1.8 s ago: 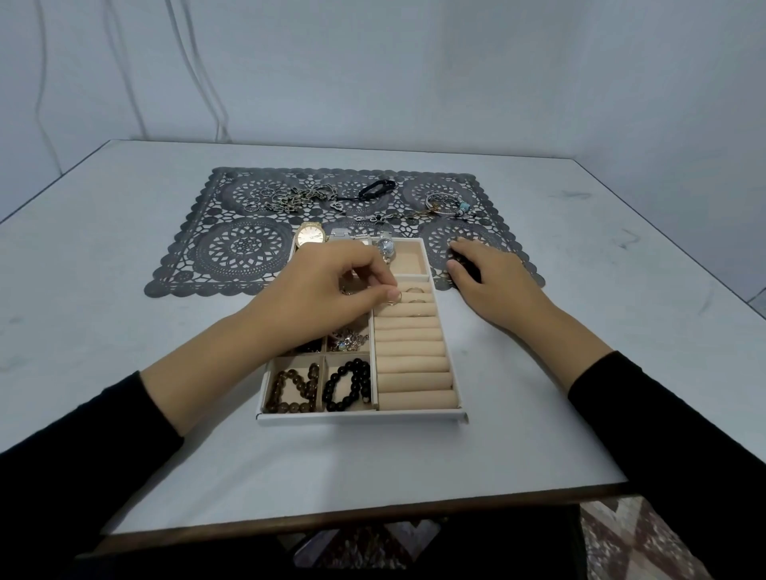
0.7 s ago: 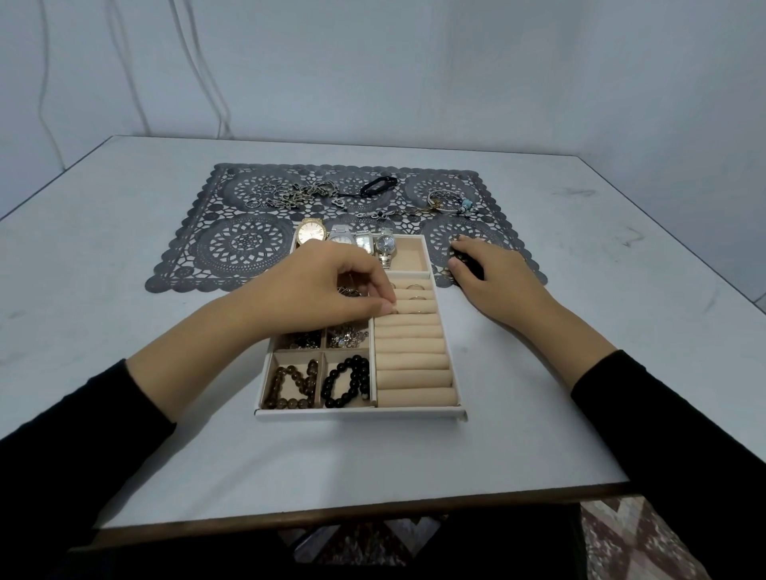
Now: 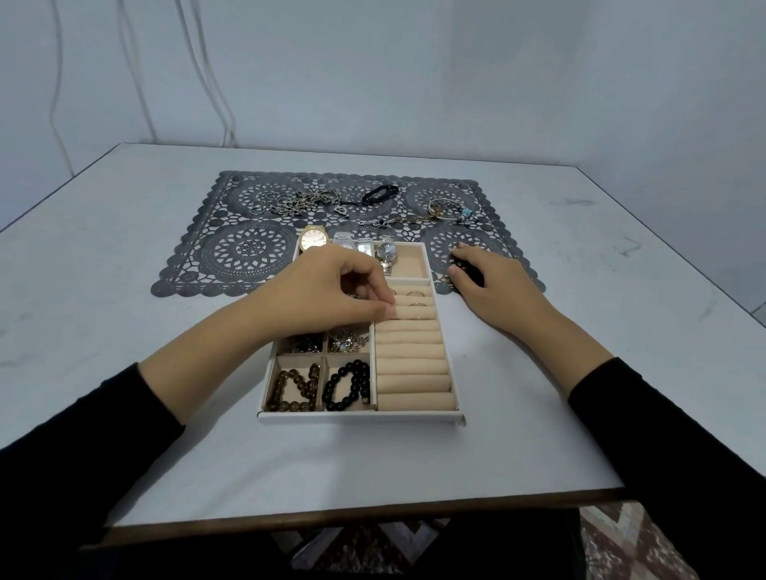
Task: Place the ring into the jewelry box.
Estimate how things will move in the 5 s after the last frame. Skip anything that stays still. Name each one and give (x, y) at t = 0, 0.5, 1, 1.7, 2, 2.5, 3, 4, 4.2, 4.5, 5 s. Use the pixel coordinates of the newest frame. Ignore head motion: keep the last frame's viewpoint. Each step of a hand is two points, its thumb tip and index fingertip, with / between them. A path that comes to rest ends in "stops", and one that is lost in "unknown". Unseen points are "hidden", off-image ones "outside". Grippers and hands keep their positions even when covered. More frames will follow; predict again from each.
thin ring: hidden hidden hidden hidden hidden hidden (439, 201) (427, 206) (432, 225) (430, 252) (417, 312)
thin ring: hidden hidden hidden hidden hidden hidden (290, 188) (329, 199) (348, 228) (360, 245) (365, 251)
left hand: (399, 314)/(392, 305) (285, 197)/(292, 192) (267, 200)/(270, 189) (276, 186)/(281, 184) (283, 183)/(286, 182) (287, 187)/(287, 186) (287, 184)/(285, 183) (323, 202)/(324, 194) (340, 229)/(342, 221) (354, 244)/(355, 236) (357, 250)/(358, 242)
right hand: (453, 266)/(450, 249) (460, 230)/(458, 220) (456, 202)/(452, 200) (444, 200)/(442, 198) (441, 199)/(439, 193) (435, 194)/(434, 194) (442, 192)/(441, 193) (435, 207)/(432, 205) (441, 224)/(440, 221) (441, 254)/(437, 249) (424, 307)/(420, 302)

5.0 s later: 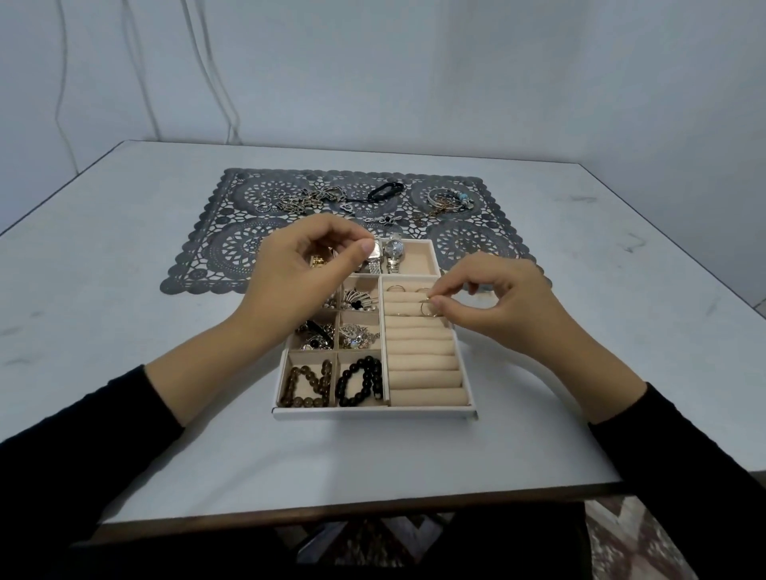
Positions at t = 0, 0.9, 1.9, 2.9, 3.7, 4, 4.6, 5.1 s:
thin ring: (427, 309) (431, 322) stops
thin ring: (376, 248) (381, 254) (393, 275) (407, 324) (406, 325) (406, 325) (399, 327) (399, 327)
left hand: (368, 246)/(369, 238) (375, 253)/(373, 242) (388, 270)/(390, 260) (411, 318)/(412, 312) (409, 321)/(412, 310) (410, 321)/(413, 310) (368, 249)/(376, 241) (286, 208)/(287, 189)
right hand: (434, 303)/(431, 298) (436, 315)/(432, 312) (469, 247)/(459, 241) (461, 269)/(461, 250) (462, 270)/(460, 254) (462, 268)/(461, 257) (468, 257)/(462, 251) (463, 204)/(461, 197)

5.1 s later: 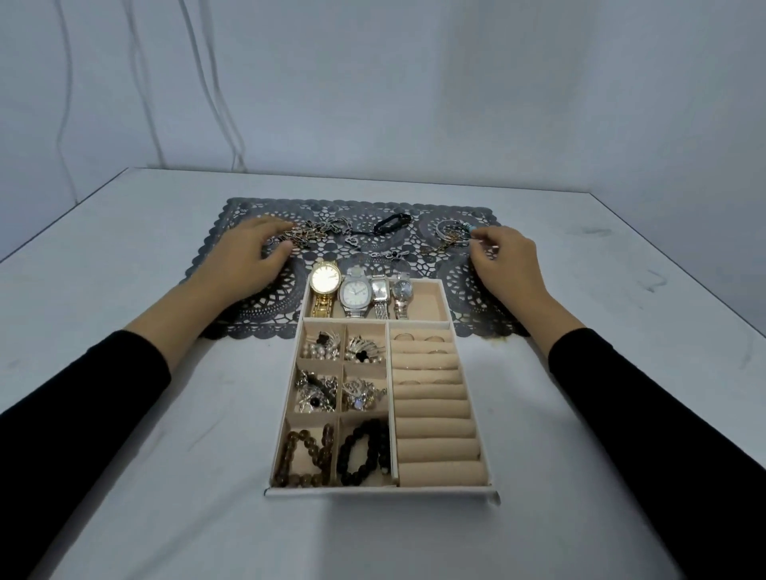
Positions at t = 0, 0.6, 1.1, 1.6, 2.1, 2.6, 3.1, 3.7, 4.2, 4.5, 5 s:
thin ring: hidden hidden hidden hidden hidden (454, 223) (455, 217) (455, 251) (450, 342) (446, 377) (441, 396)
thin ring: hidden hidden hidden hidden hidden (302, 238) (294, 218) (336, 248) (381, 306) (388, 312) (389, 313)
left hand: (289, 243)/(290, 223) (280, 223)/(287, 219) (290, 222)/(292, 222) (294, 227)/(301, 226) (296, 225)/(302, 225) (302, 227)/(301, 227) (294, 206)/(291, 207) (331, 246)/(329, 242) (376, 319)/(373, 313) (386, 328)/(381, 320) (386, 328)/(382, 321)
right hand: (475, 241)/(472, 232) (460, 222)/(459, 221) (455, 227)/(452, 226) (457, 220)/(458, 222) (459, 219)/(458, 221) (457, 218)/(456, 220) (460, 215)/(459, 214) (462, 249)/(463, 241) (460, 343)/(457, 331) (454, 375)/(451, 364) (452, 395)/(446, 389)

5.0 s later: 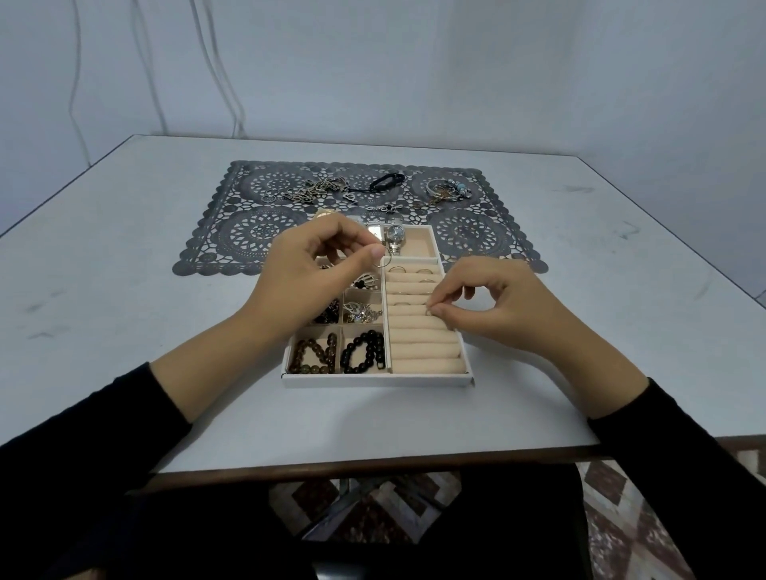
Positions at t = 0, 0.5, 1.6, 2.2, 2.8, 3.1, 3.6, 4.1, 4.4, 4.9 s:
thin ring: (384, 258) (386, 261) (404, 284) (410, 312) (409, 312) stops
left hand: (379, 250)/(377, 246) (383, 253)/(378, 248) (405, 277)/(401, 273) (416, 305)/(411, 299) (410, 306)/(414, 300) (414, 309)/(416, 300) (308, 189)/(311, 184) (289, 183)/(294, 180) (294, 178)/(297, 178) (298, 179)/(304, 180)
right hand: (437, 311)/(432, 306) (438, 309)/(433, 301) (465, 232)/(462, 217) (458, 244)/(457, 241) (458, 243)/(456, 238) (458, 244)/(457, 237) (466, 212)/(463, 205) (459, 179)/(458, 178) (455, 178)/(453, 181) (445, 180)/(443, 181)

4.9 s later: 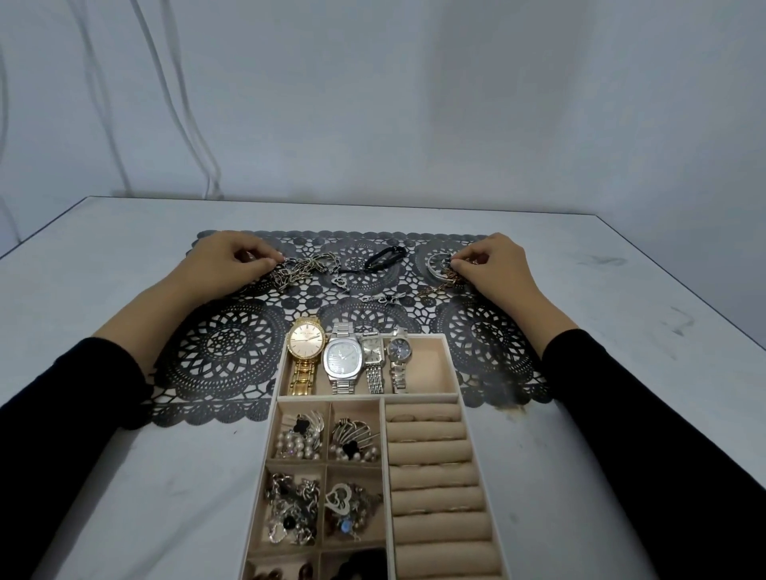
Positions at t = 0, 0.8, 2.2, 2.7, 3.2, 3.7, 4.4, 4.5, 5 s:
thin ring: hidden hidden (445, 258) (443, 252) (442, 275) (444, 347) (465, 505) (464, 514) (460, 539)
thin ring: hidden hidden (276, 267) (270, 259) (274, 260) (318, 349) (370, 420) (372, 423) (387, 428)
left hand: (276, 259)/(284, 259) (280, 258)/(279, 261) (278, 264)/(273, 257) (269, 253)/(269, 250) (271, 256)/(268, 250) (308, 357)/(307, 337) (365, 447)/(360, 420) (368, 450)/(363, 425) (378, 465)/(371, 431)
right hand: (455, 258)/(453, 257) (444, 257)/(445, 258) (447, 253)/(449, 254) (447, 246)/(445, 246) (447, 269)/(446, 264) (452, 345)/(452, 331) (480, 508)/(473, 490) (478, 520)/(473, 504) (473, 544)/(464, 536)

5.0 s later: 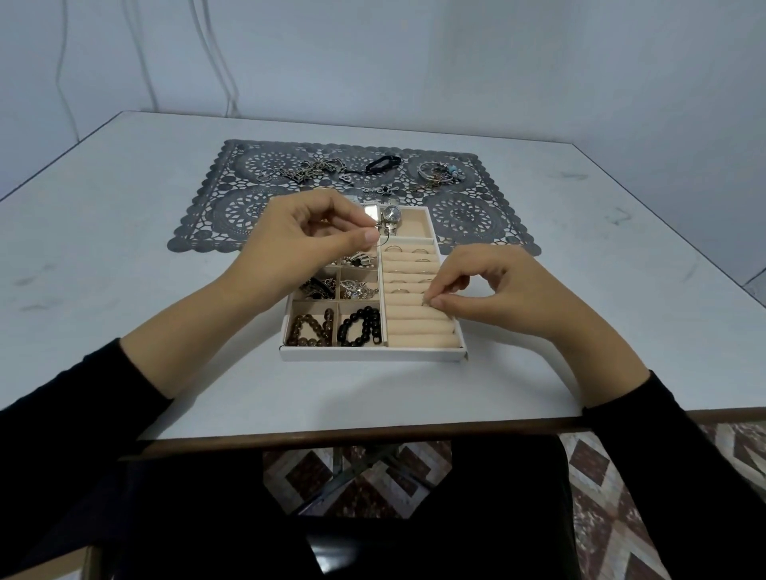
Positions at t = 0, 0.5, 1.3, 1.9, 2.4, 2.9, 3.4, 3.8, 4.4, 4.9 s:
thin ring: (382, 238) (384, 241) (399, 260) (408, 298) (407, 304) (406, 304) (400, 306) stops
left hand: (376, 237)/(372, 223) (379, 239)/(374, 229) (397, 261)/(394, 248) (411, 296)/(411, 286) (403, 296)/(417, 296) (407, 302)/(419, 295) (355, 191)/(365, 186) (276, 174)/(279, 162) (271, 165)/(272, 156) (277, 158)/(277, 161)
right hand: (435, 302)/(430, 297) (434, 303)/(429, 294) (466, 215)/(454, 207) (461, 230)/(460, 214) (461, 232)/(459, 219) (460, 231)/(458, 219) (467, 210)/(465, 203) (457, 181)/(456, 176) (446, 167)/(445, 170) (440, 172)/(440, 171)

